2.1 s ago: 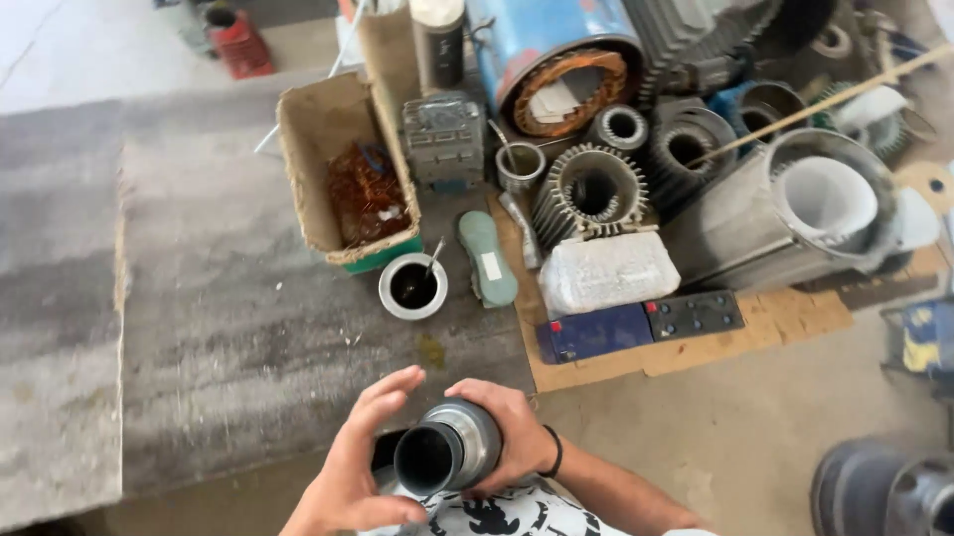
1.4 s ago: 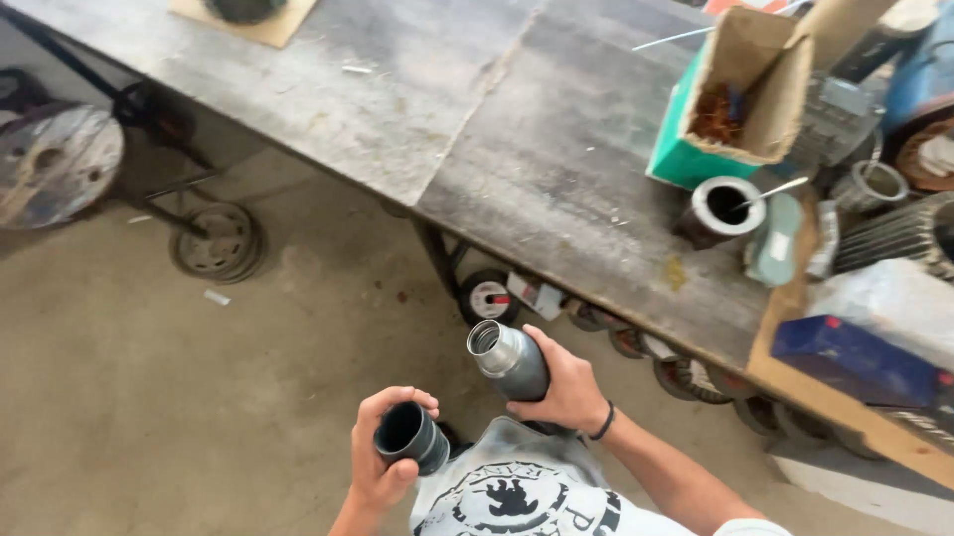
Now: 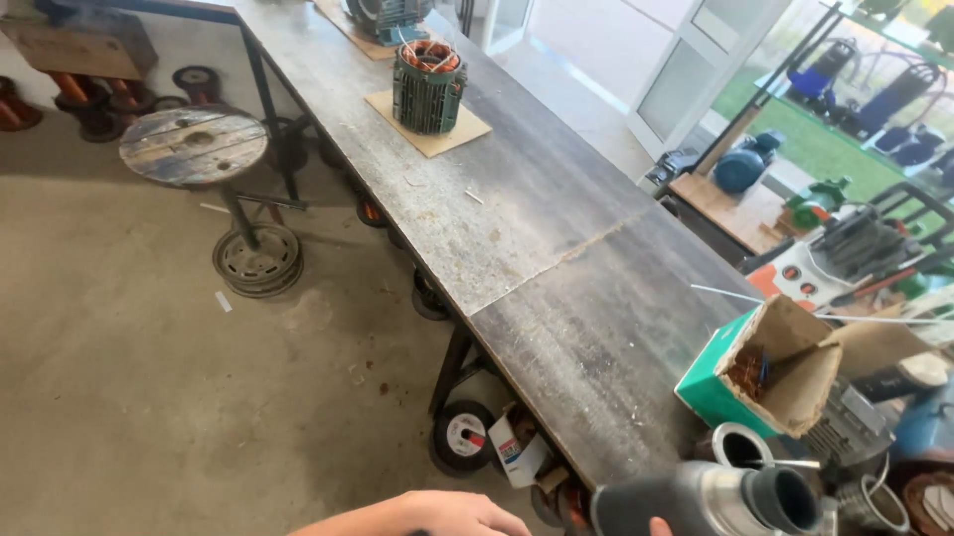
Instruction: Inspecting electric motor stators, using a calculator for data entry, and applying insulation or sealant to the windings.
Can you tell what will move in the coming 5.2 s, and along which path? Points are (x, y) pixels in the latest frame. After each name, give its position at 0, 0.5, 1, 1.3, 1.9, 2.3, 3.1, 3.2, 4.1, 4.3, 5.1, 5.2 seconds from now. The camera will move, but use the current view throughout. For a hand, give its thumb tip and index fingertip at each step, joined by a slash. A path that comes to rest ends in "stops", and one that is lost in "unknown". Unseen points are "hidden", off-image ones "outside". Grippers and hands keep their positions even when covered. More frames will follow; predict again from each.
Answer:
dark steel thermos: hidden hidden (692, 445) (657, 449) stops
left hand: outside (546, 523)/outside (404, 426)/(421, 421) (313, 382)/(343, 370) (292, 342)/(292, 345) (322, 239)/(324, 241) (377, 146)/(376, 146) (376, 143)/(380, 143) (363, 100)/(369, 97) (378, 94)/(389, 80) (392, 74)/(395, 72) (394, 70)/(398, 73)

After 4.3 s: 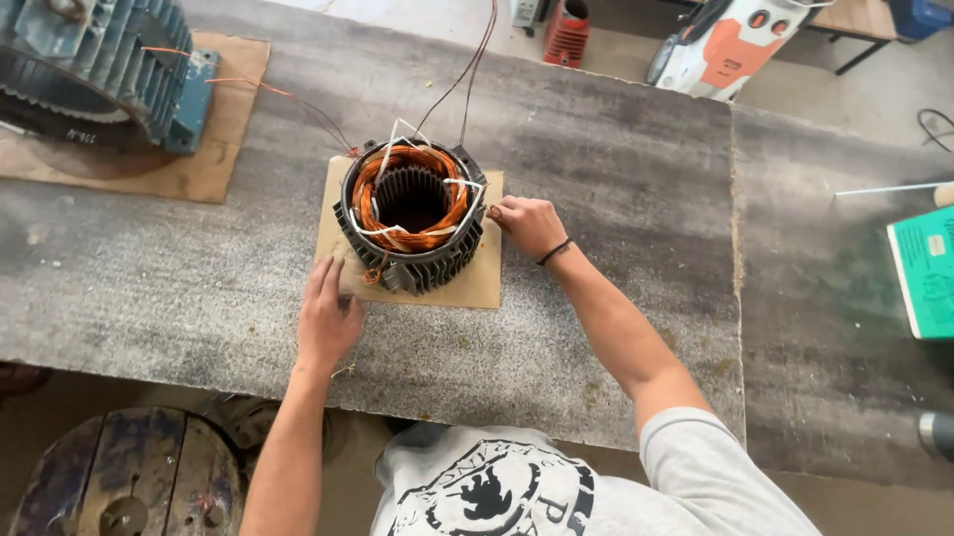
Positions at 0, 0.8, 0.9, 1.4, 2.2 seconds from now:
short white sleeving offcut: (601, 309) (601, 309) (601, 309) (601, 309) (618, 351)
left hand: (355, 300)/(343, 264) (332, 246)/(316, 227) (333, 241)/(319, 224) (314, 260)/(307, 225) (511, 417)/(515, 396)
right hand: (496, 218)/(501, 221) (485, 307)/(481, 275) (484, 311)/(480, 277) (533, 301)/(534, 278) (624, 357)/(623, 348)

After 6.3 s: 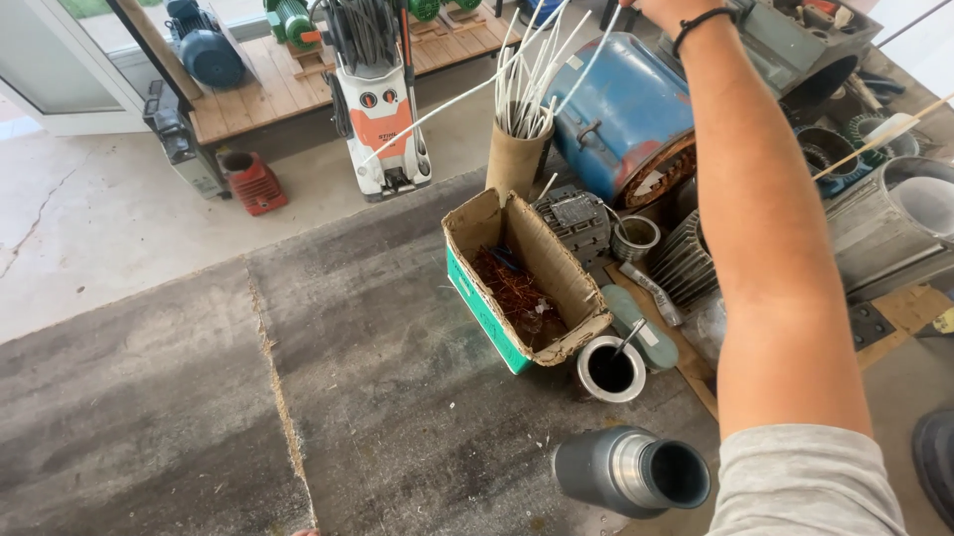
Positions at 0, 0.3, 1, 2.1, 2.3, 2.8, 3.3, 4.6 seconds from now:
long white insulation sleeving: hidden hidden (473, 459) outside outside outside outside (638, 256)

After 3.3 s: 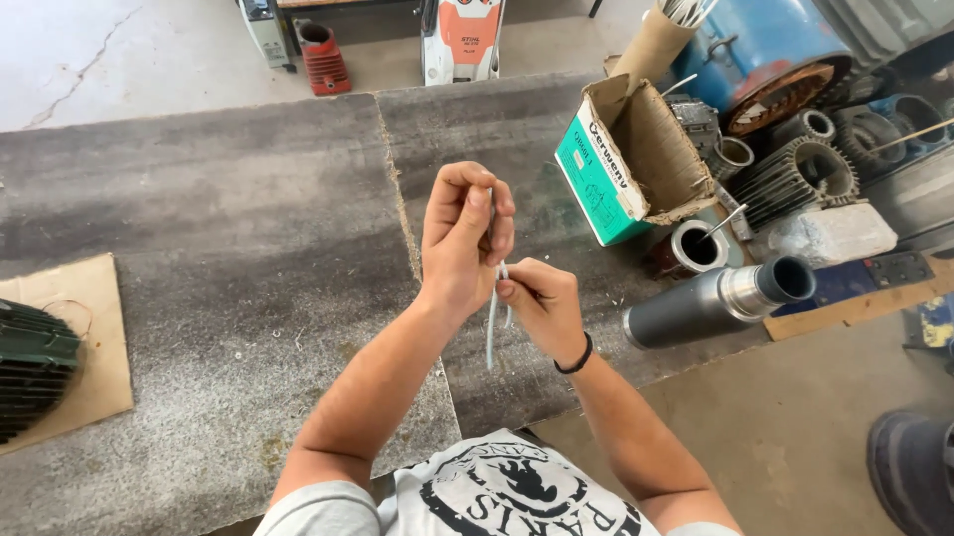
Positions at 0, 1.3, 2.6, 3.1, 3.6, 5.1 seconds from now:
green and white cardboard box of copper scraps: (632, 161) (632, 161) (632, 161) (632, 161) (632, 161) (571, 527)
long white insulation sleeving: (495, 283) (847, 65) outside outside outside hidden
left hand: (473, 185)/(485, 179) (505, 326)/(514, 341) (483, 323)/(482, 328) (486, 324)/(484, 329) (487, 323)/(486, 328) outside/(455, 519)
right hand: (499, 279)/(489, 279) (944, 9)/outside (728, 28)/(734, 20) outside (702, 39)/(709, 37) outside

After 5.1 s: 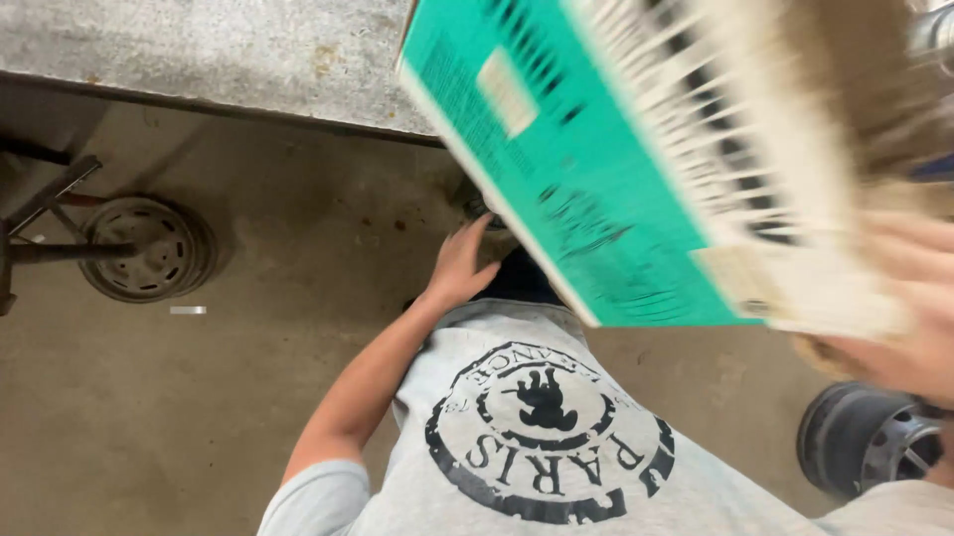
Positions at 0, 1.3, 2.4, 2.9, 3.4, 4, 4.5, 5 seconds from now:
green and white cardboard box of copper scraps: (656, 156) (341, 114) hidden hidden hidden hidden outside outside
left hand: (490, 262)/(480, 219) (468, 369)/(465, 367) unknown
right hand: (723, 336)/(725, 316) (349, 135)/(343, 138) (363, 251)/(359, 251) (162, 250)/(158, 250) outside outside outside outside

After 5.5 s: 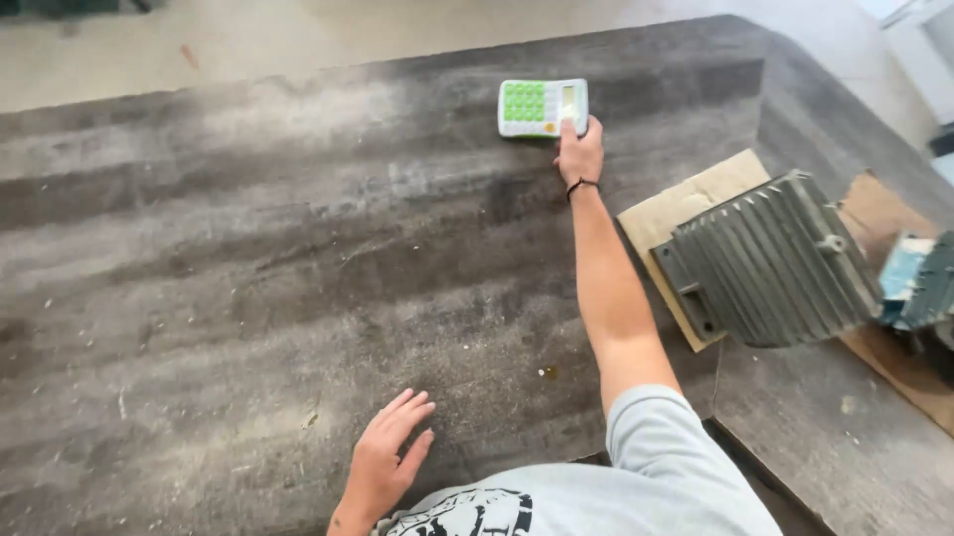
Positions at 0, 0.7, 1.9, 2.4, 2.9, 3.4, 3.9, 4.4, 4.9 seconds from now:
white calculator with green keys: (543, 109) outside outside outside outside outside outside outside outside
left hand: (429, 434)/(433, 407) outside outside unknown
right hand: (569, 119)/(580, 118) outside outside outside outside outside outside outside outside

